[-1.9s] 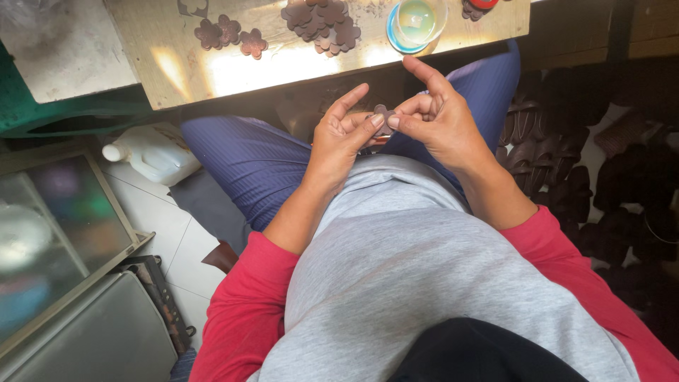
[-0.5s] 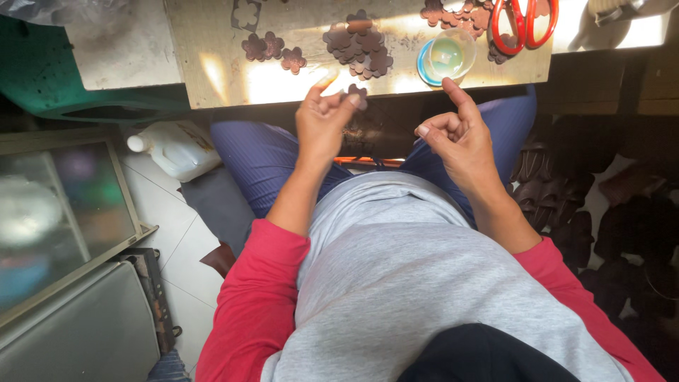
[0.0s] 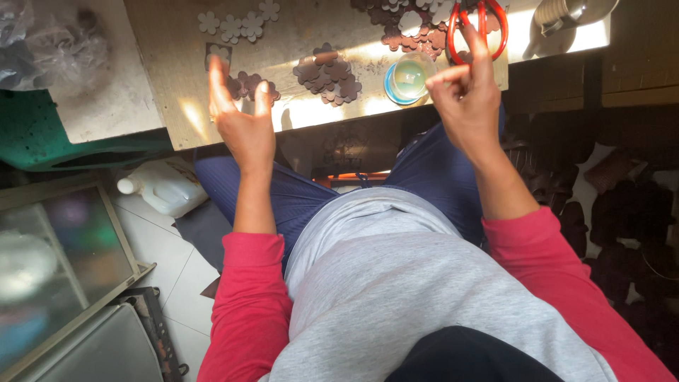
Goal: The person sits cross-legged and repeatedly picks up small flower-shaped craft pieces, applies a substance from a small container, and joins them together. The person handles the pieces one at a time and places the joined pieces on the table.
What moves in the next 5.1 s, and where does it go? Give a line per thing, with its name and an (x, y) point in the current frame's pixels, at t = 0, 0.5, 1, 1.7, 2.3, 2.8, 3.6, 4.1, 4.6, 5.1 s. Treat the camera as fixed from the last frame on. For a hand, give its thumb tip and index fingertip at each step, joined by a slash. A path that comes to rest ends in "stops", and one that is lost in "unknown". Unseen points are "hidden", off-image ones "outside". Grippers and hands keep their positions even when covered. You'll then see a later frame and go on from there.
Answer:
brown flower cutout with white back: hidden (415, 15) (406, 57) (382, 126) (377, 128) (374, 132) (396, 124) (389, 137) (387, 135) (394, 141)
left hand: (265, 90)/(213, 63) (338, 126)/(326, 103) (367, 116)/(353, 86) (371, 127)/(361, 95) (366, 128)/(351, 96) (363, 130)/(351, 103) (337, 73)/(333, 65) (340, 49)/(329, 48) (339, 46)/(319, 35) (341, 37)/(342, 28)
right hand: (432, 83)/(475, 32) (419, 17)/outside (422, 61)/outside (398, 137)/(387, 124) (391, 146)/(382, 130) (449, 151)/(447, 114) (407, 131)/(426, 86) (402, 143)/(417, 101) (401, 143)/(416, 98) (407, 142)/(422, 99)

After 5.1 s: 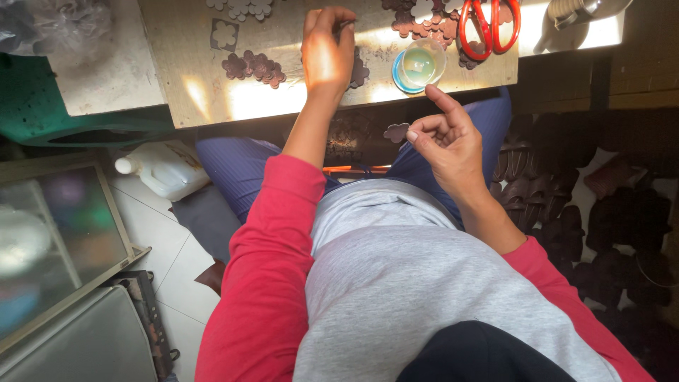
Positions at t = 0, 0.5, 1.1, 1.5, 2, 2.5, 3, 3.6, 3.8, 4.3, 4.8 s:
brown flower cutout with white back: (398, 133) (398, 136) (390, 142) (388, 146) (386, 143) (383, 140) (387, 142) (385, 141) (383, 143) (366, 130) hidden
brown flower cutout: (344, 27) (380, 132) (386, 141) (386, 146) (385, 144) (383, 140) (387, 143) (385, 142) (383, 144) (367, 130) hidden
left hand: (348, 21)/(349, 11) (372, 123)/(384, 111) (369, 125)/(387, 115) (369, 126)/(383, 115) (387, 144)/(376, 112) (384, 139)/(374, 108) (382, 142)/(376, 112) (386, 146)/(371, 113) (388, 146)/(374, 112) (366, 131)/(350, 102) (237, 61)/(179, 37)
right hand: (412, 134)/(429, 90) (413, 135)/(424, 87) (405, 137)/(415, 88) (403, 141)/(414, 90) (400, 140)/(413, 90) (395, 142)/(407, 95) (398, 144)/(405, 96) (399, 140)/(412, 90) (397, 139)/(408, 92) (411, 121)/(421, 77) (442, 100)/(460, 65)

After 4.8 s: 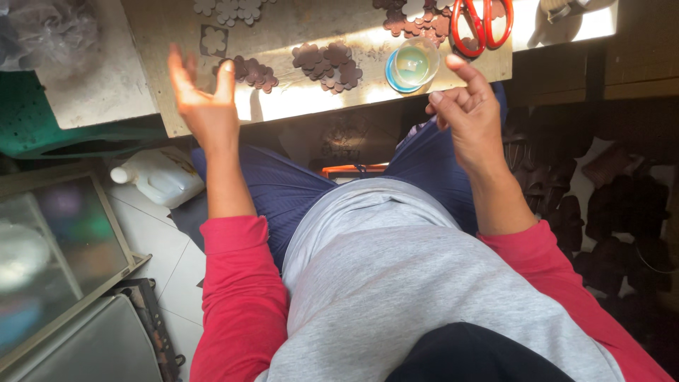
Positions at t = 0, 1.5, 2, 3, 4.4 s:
left hand: (228, 65)/(169, 43) (362, 131)/(363, 121) (360, 133)/(362, 120) (362, 128)/(354, 96) (360, 129)/(349, 99)
right hand: (434, 98)/(450, 63) (403, 99)/(419, 67) (398, 98)/(415, 74) (398, 139)/(384, 126) (414, 146)/(397, 134)

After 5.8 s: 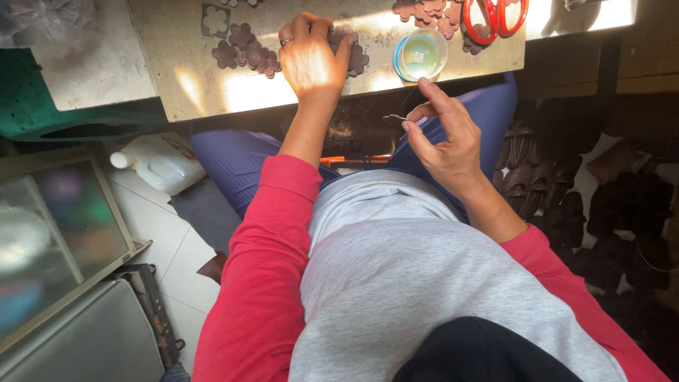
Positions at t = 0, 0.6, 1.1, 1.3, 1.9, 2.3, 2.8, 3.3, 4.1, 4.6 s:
brown flower cutout with white back: (396, 118) (400, 121) (394, 130) (391, 135) (390, 141) (388, 141) (388, 135) (388, 122) hidden hidden
brown flower cutout: hidden (385, 85) (380, 138) (389, 140) (389, 144) (388, 143) (388, 135) (388, 123) hidden hidden
left hand: (348, 40)/(330, 25) (381, 77)/(376, 72) (364, 114)/(386, 112) (367, 113)/(386, 112) (371, 116)/(387, 111) (371, 117)/(385, 109) (385, 130)/(383, 99) (383, 127)/(372, 91) (315, 85)/(301, 57) (351, 116)/(350, 96)
right hand: (409, 123)/(425, 79) (418, 121)/(435, 70) (410, 126)/(424, 69) (407, 131)/(418, 72) (402, 135)/(414, 73) (402, 137)/(413, 72) (407, 123)/(428, 60) (397, 128)/(415, 71) outside outside

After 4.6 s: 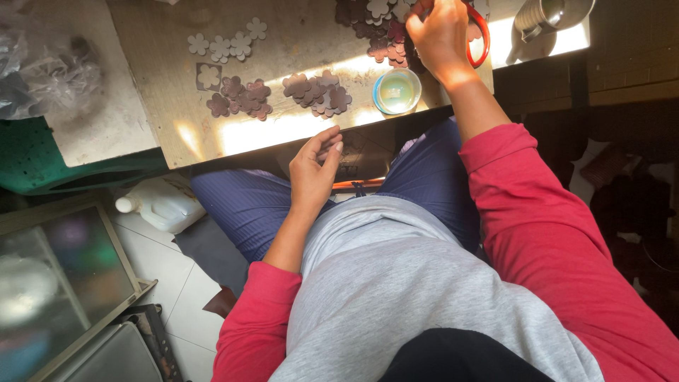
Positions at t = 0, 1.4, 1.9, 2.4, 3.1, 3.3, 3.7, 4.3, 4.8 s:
brown flower cutout with white back: hidden (346, 143) (345, 142) (351, 142) (366, 144) (367, 145) (368, 146) (366, 146) (373, 152)
left hand: (338, 147)/(335, 128) (351, 143)/(352, 133) (345, 145)/(347, 130) (348, 144)/(346, 125) (354, 148)/(346, 117) (356, 149)/(348, 119) (355, 148)/(348, 117) (352, 147)/(346, 118) (363, 152)/(363, 128)
right hand: (405, 10)/(413, 7) (389, 125)/(399, 85) (382, 116)/(399, 91) (389, 134)/(412, 128) (384, 158)/(371, 146) (382, 156)/(369, 142) (384, 161)/(370, 147) (416, 144)/(416, 122) (384, 152)/(402, 106)

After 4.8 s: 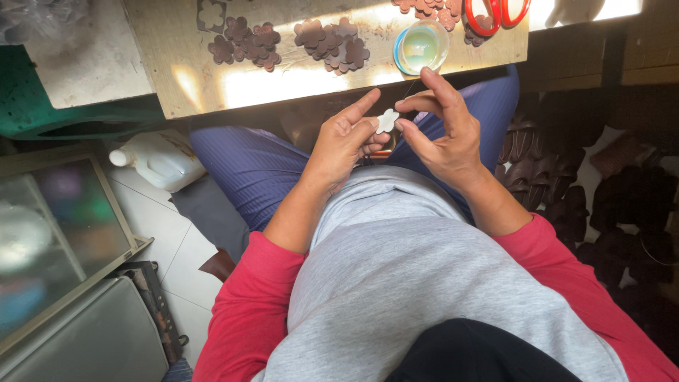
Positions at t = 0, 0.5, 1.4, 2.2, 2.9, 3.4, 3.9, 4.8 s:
brown flower cutout with white back: (387, 121) (394, 110) (381, 117) (385, 127) (382, 145) (380, 138) (382, 137) (385, 113)
brown flower cutout: hidden hidden (314, 32) (382, 135) (381, 146) (380, 139) (382, 138) (385, 114)
left hand: (376, 121)/(376, 94) (327, 39)/(317, 18) (318, 32)/(308, 5) (361, 111)/(386, 115) (369, 116)/(391, 128) (386, 145)/(362, 94) (381, 141)/(358, 87) (382, 121)/(339, 68)
right hand: (399, 121)/(427, 70) (408, 115)/(437, 63) (396, 122)/(421, 73) (400, 121)/(413, 64) (394, 137)/(398, 71) (393, 135)/(400, 67) (393, 135)/(404, 64) (398, 116)/(417, 62)

